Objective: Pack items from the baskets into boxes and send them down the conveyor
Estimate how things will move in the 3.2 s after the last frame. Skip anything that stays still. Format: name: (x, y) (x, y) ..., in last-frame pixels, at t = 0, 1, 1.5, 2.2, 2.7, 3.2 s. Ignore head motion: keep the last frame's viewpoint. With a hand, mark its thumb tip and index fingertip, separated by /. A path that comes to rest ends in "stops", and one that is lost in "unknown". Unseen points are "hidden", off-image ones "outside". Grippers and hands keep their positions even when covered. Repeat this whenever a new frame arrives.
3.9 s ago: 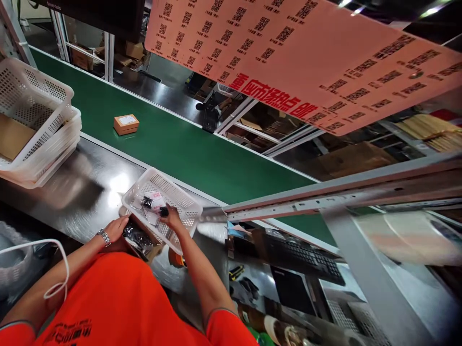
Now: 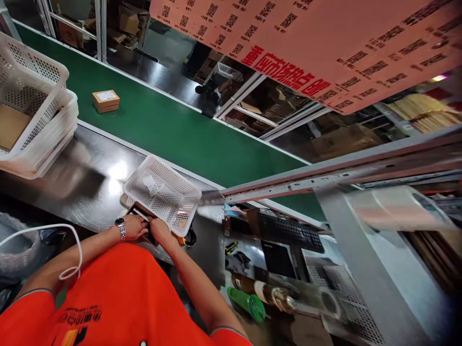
right hand: (152, 226)/(148, 222) (137, 225)/(135, 224) (131, 224)/(130, 225) (151, 223)/(148, 210) (152, 233)/(147, 221) (148, 230)/(151, 214)

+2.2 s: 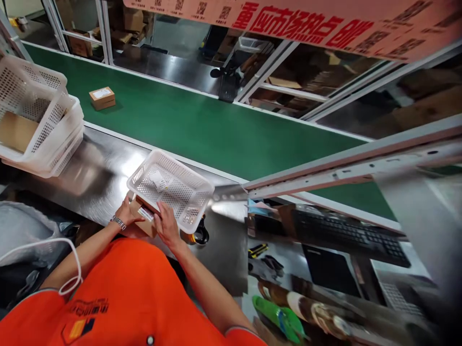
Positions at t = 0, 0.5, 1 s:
left hand: (143, 221)/(130, 196) (139, 207)/(136, 200) (139, 206)/(139, 196)
right hand: (154, 218)/(151, 206) (157, 229)/(153, 218) (154, 227)/(157, 210)

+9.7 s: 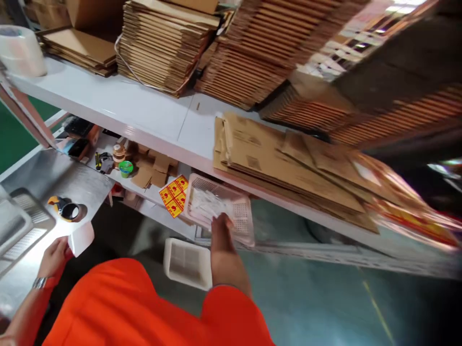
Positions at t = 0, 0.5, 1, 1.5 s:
white shipping label: (81, 236) (77, 241) outside outside
left hand: (73, 231)/(70, 242) (68, 250)/(67, 258) outside outside

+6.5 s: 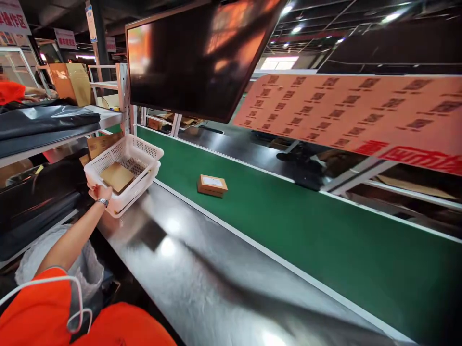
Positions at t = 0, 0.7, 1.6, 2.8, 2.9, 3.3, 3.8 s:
white perforated plastic basket: hidden hidden (202, 277) (191, 249) stops
folding brown cardboard box: hidden hidden (238, 303) (215, 337) (214, 335) (209, 331) (215, 334)

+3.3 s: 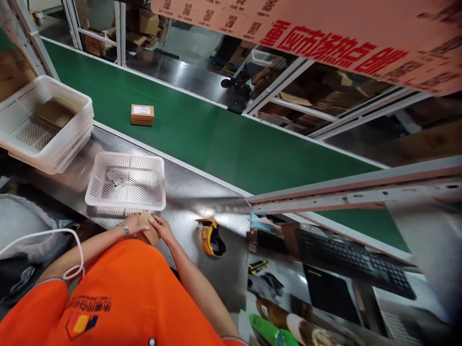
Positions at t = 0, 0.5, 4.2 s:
yellow and black tape dispenser: (211, 237) (211, 237) (162, 238)
left hand: (149, 228)/(145, 218) (150, 220)/(144, 220) (144, 217)/(141, 219)
right hand: (150, 219)/(149, 217) (178, 222)/(180, 219) (160, 246)/(161, 237)

